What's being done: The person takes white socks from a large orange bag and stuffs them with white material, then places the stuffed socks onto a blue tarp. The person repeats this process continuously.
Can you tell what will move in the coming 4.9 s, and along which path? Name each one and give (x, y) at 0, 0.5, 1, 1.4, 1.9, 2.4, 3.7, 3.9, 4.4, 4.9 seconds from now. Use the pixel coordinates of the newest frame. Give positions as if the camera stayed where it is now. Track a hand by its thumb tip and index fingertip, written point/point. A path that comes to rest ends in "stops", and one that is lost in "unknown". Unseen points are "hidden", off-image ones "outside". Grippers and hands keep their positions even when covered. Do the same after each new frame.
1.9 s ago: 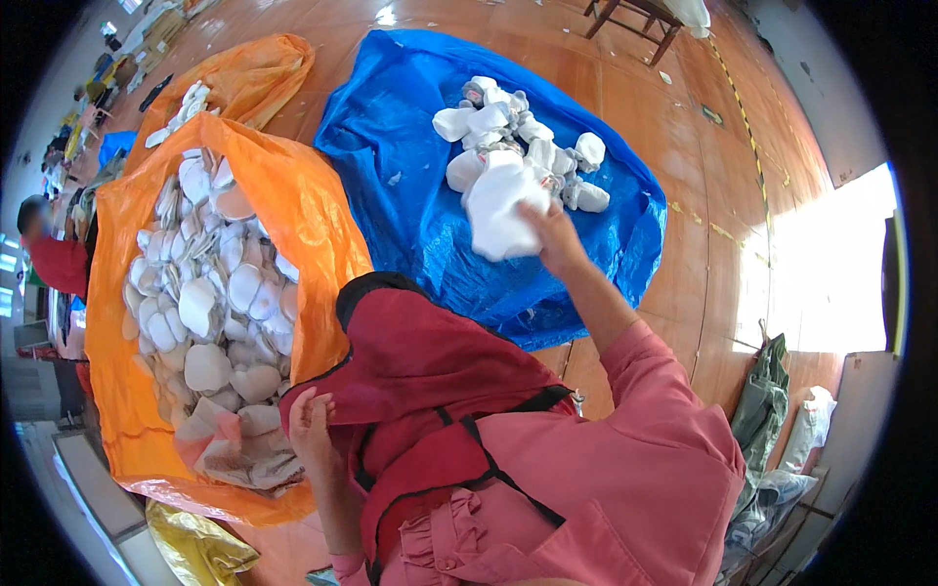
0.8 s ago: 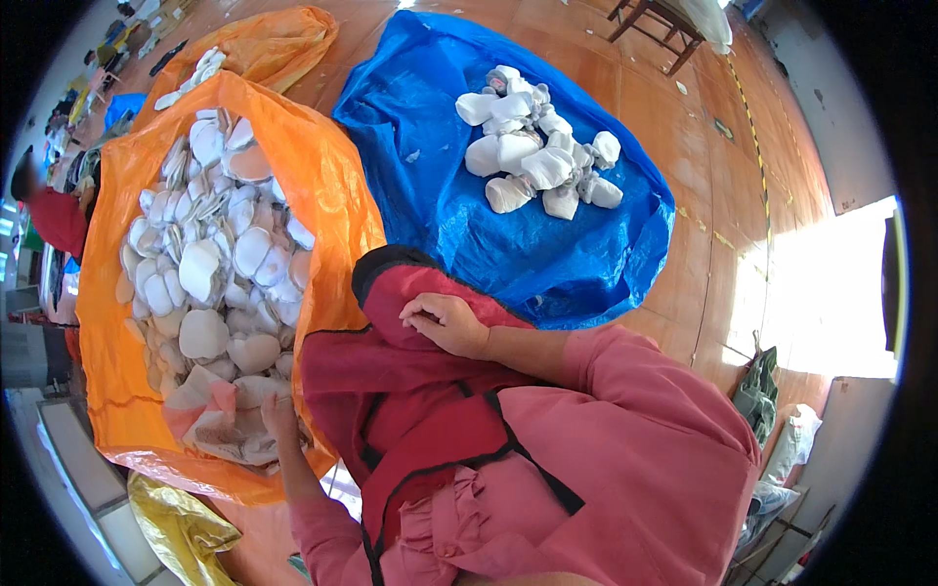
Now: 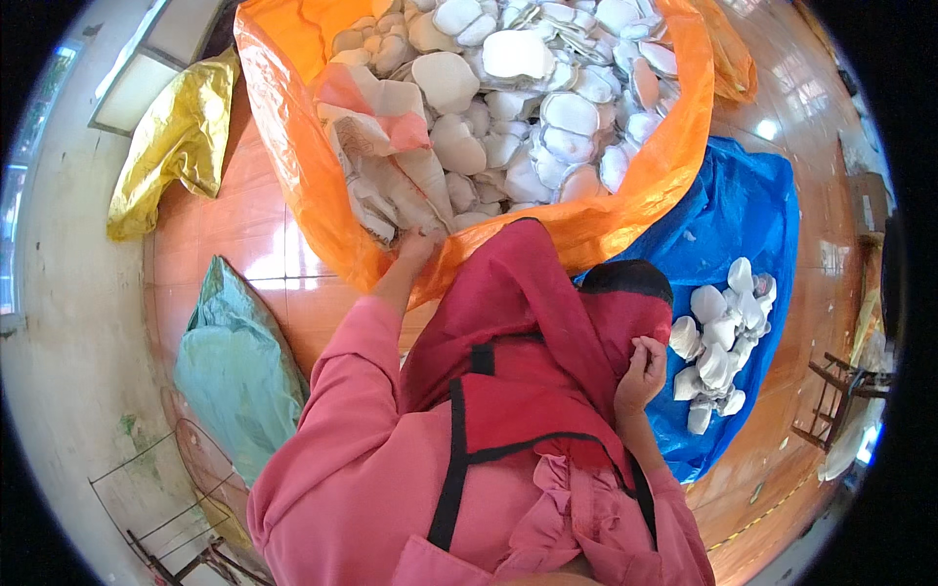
white padded sock: (457, 149) (457, 149) (453, 142) (455, 144) (565, 225) (532, 313) (488, 302) (470, 307) (485, 309) (528, 317)
left hand: (441, 236)/(429, 234) (474, 182)/(476, 171) (466, 158)/(461, 155) (454, 154)/(455, 154) (532, 243)/(546, 230) (517, 334)/(527, 325) (463, 342)/(471, 322) (445, 351)/(437, 333) (456, 360)/(454, 312) (500, 355)/(498, 311)
right hand: (640, 347)/(639, 342) (647, 356)/(642, 354) (651, 362)/(648, 360) (650, 362)/(646, 359) (623, 311)/(622, 293) (545, 329)/(547, 316) (505, 315)/(525, 271) (485, 319)/(511, 272) (528, 299)/(524, 292) (562, 300)/(562, 290)

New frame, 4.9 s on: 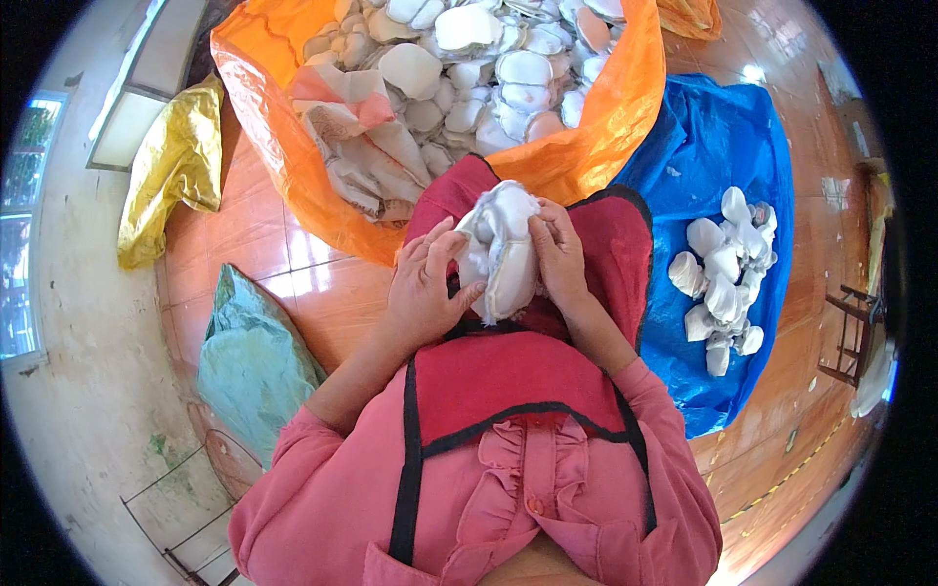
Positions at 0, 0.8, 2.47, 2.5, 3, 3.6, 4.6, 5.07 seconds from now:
white padded sock: (500, 249) (509, 255) (491, 277) (490, 277) (494, 266) (503, 306) (504, 317) (502, 316)
left hand: (471, 282)/(458, 236) (501, 281)/(498, 235) (467, 249)/(505, 247) (469, 249)/(505, 246) (497, 252)/(510, 246) (490, 331)/(507, 313) (487, 340)/(506, 311) (479, 334)/(502, 306)
right hand: (527, 225)/(527, 217) (538, 237)/(531, 238) (501, 264)/(501, 258) (501, 265)/(499, 258) (507, 257)/(503, 246) (510, 263)/(496, 260) (508, 283)/(511, 299) (517, 296)/(524, 306)

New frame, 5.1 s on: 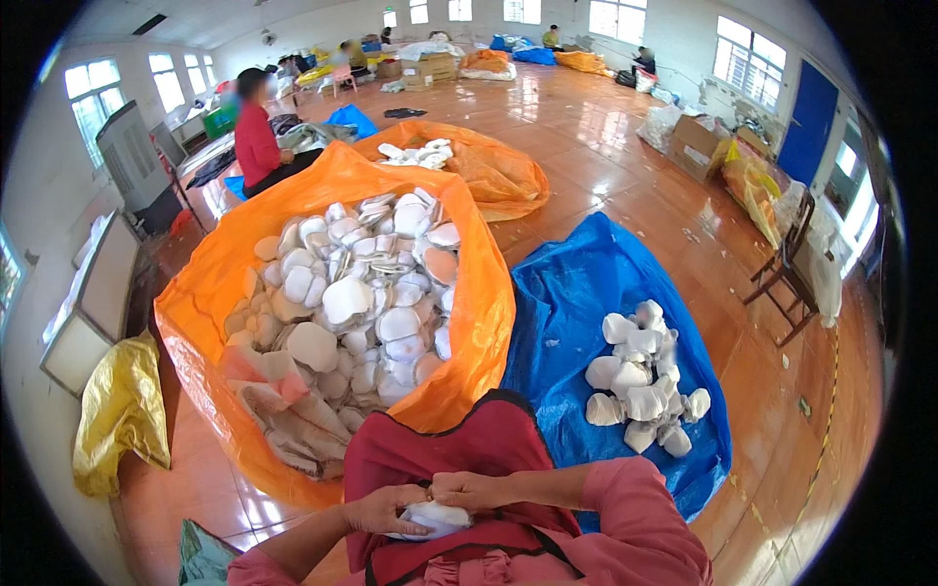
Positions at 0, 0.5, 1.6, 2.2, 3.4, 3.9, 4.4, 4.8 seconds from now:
white padded sock: (435, 519) (433, 529) (437, 527) (422, 511) (409, 507) (414, 508) (412, 507) (399, 517)
left hand: (423, 537)/(434, 512) (415, 546)/(426, 529) (426, 547)/(441, 531) (417, 527)/(416, 509) (396, 514)/(392, 497) (402, 512)/(400, 494) (406, 509)/(394, 489) (392, 524)/(395, 497)
right hand: (438, 501)/(451, 507) (435, 518)/(449, 516) (478, 530)/(440, 520) (440, 506)/(419, 499) (408, 504)/(395, 489) (420, 503)/(403, 493) (417, 500)/(399, 488) (418, 505)/(401, 495)

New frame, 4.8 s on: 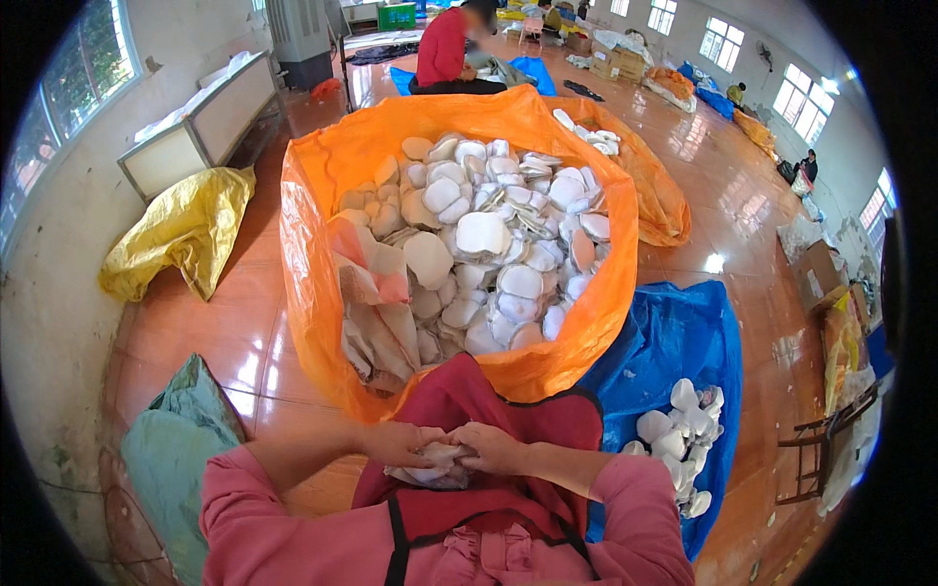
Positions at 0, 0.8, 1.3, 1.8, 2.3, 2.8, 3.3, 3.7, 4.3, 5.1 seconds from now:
white padded sock: (438, 464) (444, 464) (445, 461) (436, 460) (463, 466) (490, 466) (488, 453) (500, 448) (493, 430) (484, 423)
left hand: (431, 469)/(446, 444) (440, 467)/(447, 440) (427, 464)/(450, 439) (434, 459)/(447, 437) (446, 474)/(464, 453) (480, 478)/(475, 456) (463, 474)/(472, 453) (476, 460)/(500, 440) (480, 434)/(475, 397) (469, 436)/(457, 410)
right hand: (461, 461)/(452, 444) (454, 452)/(449, 435) (458, 464)/(451, 440) (446, 451)/(446, 433) (475, 445)/(468, 439) (497, 465)/(483, 455) (503, 469)/(499, 466) (501, 472)/(488, 462) (492, 461)/(481, 451) (486, 447)/(473, 443)

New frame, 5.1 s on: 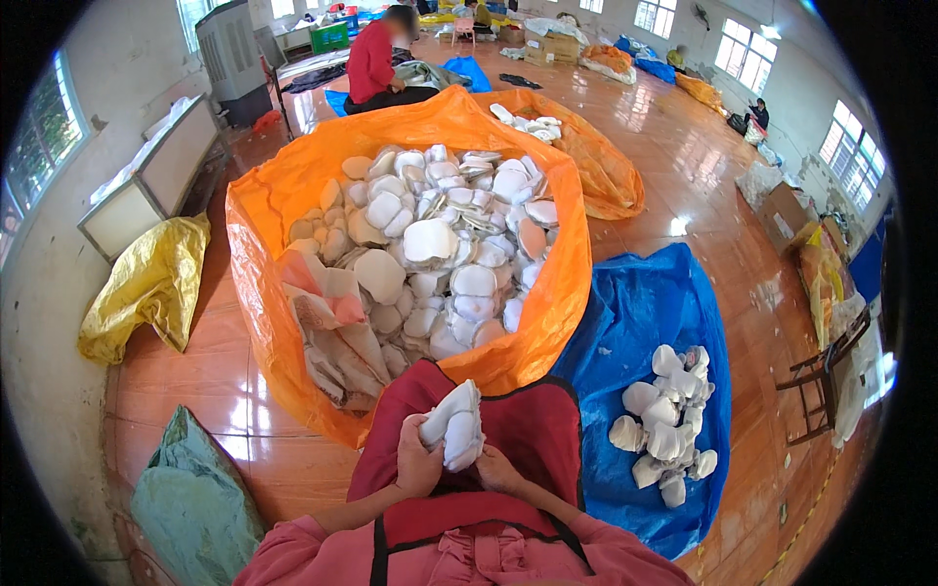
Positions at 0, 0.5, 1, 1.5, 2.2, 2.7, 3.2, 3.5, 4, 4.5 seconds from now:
left hand: (443, 442)/(425, 418) (439, 438)/(423, 417) (445, 437)/(425, 415) (445, 426)/(423, 415) (452, 439)/(428, 419) (461, 448)/(440, 426) (459, 452)/(454, 434) (455, 458)/(461, 441) (459, 447)/(454, 426) (447, 450)/(441, 430)
right hand: (466, 449)/(453, 447) (462, 452)/(449, 451) (461, 457)/(445, 451) (459, 447)/(448, 443) (468, 450)/(457, 442) (477, 442)/(470, 437) (476, 451)/(466, 441) (473, 450)/(461, 442) (464, 462)/(453, 453) (461, 464)/(453, 454)

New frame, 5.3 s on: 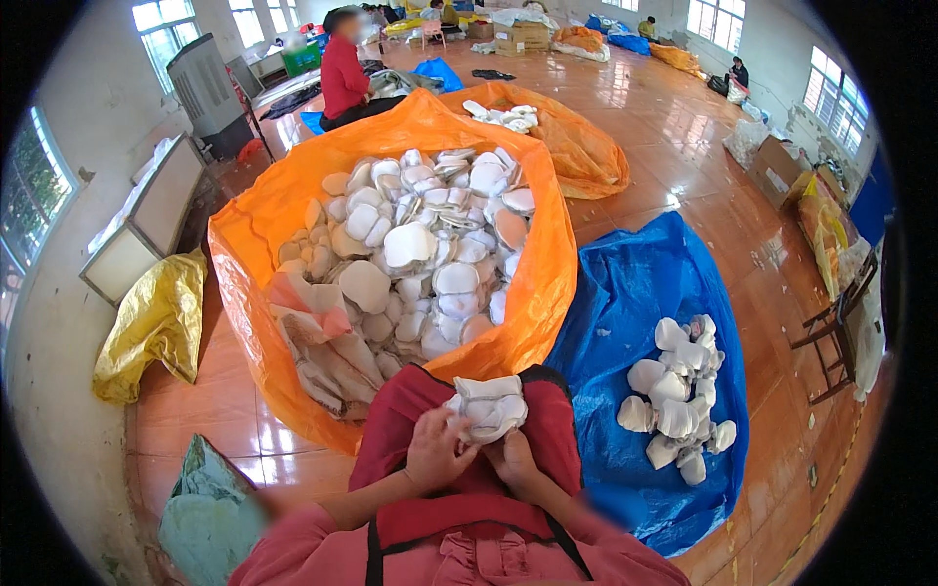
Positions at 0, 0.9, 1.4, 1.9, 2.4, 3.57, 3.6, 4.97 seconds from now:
white padded sock: (488, 409) (494, 399) (498, 404) (506, 414) (512, 419) (523, 416) (522, 418) (524, 438)
left hand: (473, 443)/(466, 416) (501, 431)/(498, 410) (503, 437)/(505, 419) (508, 450)/(517, 436) (510, 449)/(514, 421) (502, 448)/(511, 426) (503, 445)/(511, 425) (526, 470)/(524, 444)
right hand: (501, 422)/(486, 413) (502, 421)/(491, 410) (505, 431)/(498, 421) (515, 436)/(503, 426) (517, 442)/(509, 446) (529, 440)/(524, 442) (529, 440)/(524, 442) (541, 450)/(534, 444)

